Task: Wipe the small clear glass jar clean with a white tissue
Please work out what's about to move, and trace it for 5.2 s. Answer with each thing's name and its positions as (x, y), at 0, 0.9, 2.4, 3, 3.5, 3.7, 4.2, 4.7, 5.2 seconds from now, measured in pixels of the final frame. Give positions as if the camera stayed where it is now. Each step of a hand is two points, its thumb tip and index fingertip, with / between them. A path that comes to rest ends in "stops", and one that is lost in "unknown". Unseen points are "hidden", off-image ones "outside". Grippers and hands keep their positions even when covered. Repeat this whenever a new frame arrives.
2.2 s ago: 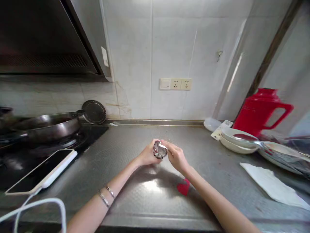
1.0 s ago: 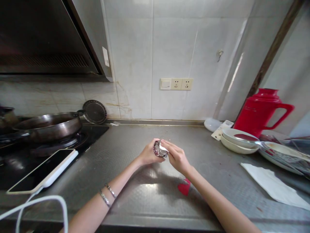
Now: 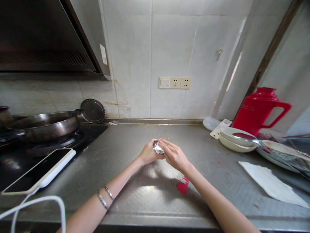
small folded white tissue: (159, 148) (160, 147) (164, 148) (165, 146) (169, 139) (164, 146) (163, 147) (165, 146) (165, 146)
right hand: (168, 150)/(157, 143) (167, 149)/(156, 143) (170, 149)/(161, 143) (170, 148)/(162, 142) (168, 141)/(163, 139) (168, 149)/(160, 142) stops

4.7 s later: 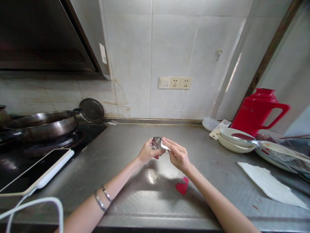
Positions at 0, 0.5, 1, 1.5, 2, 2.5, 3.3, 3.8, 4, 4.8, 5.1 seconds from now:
small clear glass jar: (157, 144) (158, 145) (158, 146) (161, 144) (159, 146) (158, 151) (159, 146) (159, 151) (160, 150) (159, 148) (159, 148)
small folded white tissue: (164, 146) (165, 146) (163, 139) (165, 136) (165, 139) (157, 149) (155, 152) (157, 150) (161, 147) (164, 147) (167, 144)
left hand: (166, 152)/(160, 143) (165, 153)/(160, 143) (162, 148)/(164, 146) (162, 164)/(156, 131) (164, 158)/(158, 136) (161, 158)/(160, 140) (161, 158)/(159, 139) (161, 159)/(160, 141) (160, 159)/(161, 143) (166, 158)/(159, 141) (166, 159)/(160, 141)
right hand: (170, 149)/(162, 143) (169, 149)/(161, 144) (159, 158)/(161, 134) (158, 153)/(162, 135) (165, 145)/(161, 138) (165, 151)/(154, 146) (163, 153)/(151, 149) (165, 153)/(155, 148) (167, 150)/(157, 144) (168, 149)/(160, 144) (168, 146)/(162, 142)

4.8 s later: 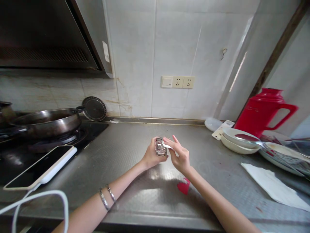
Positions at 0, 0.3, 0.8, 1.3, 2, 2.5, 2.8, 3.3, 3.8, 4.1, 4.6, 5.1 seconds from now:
small clear glass jar: (161, 147) (161, 147) (161, 146) (156, 140) (161, 145) (161, 148) (164, 149) (163, 147) (163, 147) (160, 145) stops
small folded white tissue: (167, 146) (170, 143) (170, 141) (165, 146) (165, 145) (162, 148) (168, 142) (170, 142) (169, 139) (164, 149) (164, 147) (162, 147)
left hand: (168, 157)/(161, 140) (168, 158)/(162, 140) (169, 157)/(161, 140) (164, 148)/(157, 137) (168, 155)/(161, 141) (168, 157)/(163, 142) (169, 160)/(165, 143) (170, 157)/(163, 143) (170, 157)/(164, 143) (168, 154)/(163, 144) stops

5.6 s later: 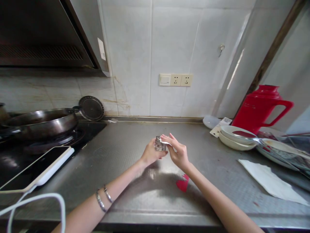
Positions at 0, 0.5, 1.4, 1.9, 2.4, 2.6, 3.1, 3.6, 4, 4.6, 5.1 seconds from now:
small folded white tissue: (165, 142) (165, 146) (163, 138) (168, 133) (164, 135) (165, 136) (158, 145) (157, 147) (162, 140) stops
left hand: (168, 153)/(164, 143) (169, 151)/(166, 144) (166, 145)/(165, 145) (168, 161)/(157, 130) (167, 156)/(159, 135) (166, 158)/(161, 137) (165, 156)/(160, 139) (165, 156)/(159, 138) (163, 157)/(158, 137) (165, 157)/(159, 138) (165, 159)/(161, 139)
right hand: (168, 145)/(160, 141) (170, 147)/(161, 143) (160, 154)/(160, 134) (161, 147)/(163, 132) (166, 138)/(161, 138) (166, 139)/(162, 141) (163, 148)/(155, 144) (164, 149)/(155, 145) (166, 142)/(159, 139) stops

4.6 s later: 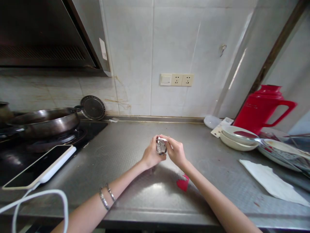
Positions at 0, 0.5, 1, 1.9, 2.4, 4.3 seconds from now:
small folded white tissue: (163, 139) (164, 139) (160, 145) (166, 139) (164, 140) (160, 142)

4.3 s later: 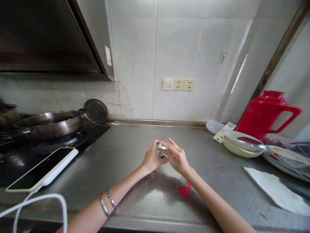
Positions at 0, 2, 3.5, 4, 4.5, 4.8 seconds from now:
small folded white tissue: (162, 147) (160, 154) (164, 150) (159, 156) (162, 153) (165, 151)
right hand: (167, 149)/(159, 145) (167, 157)/(158, 153) (170, 153)/(161, 149) (165, 158)/(157, 155) (167, 157)/(159, 153) (170, 154)/(162, 149)

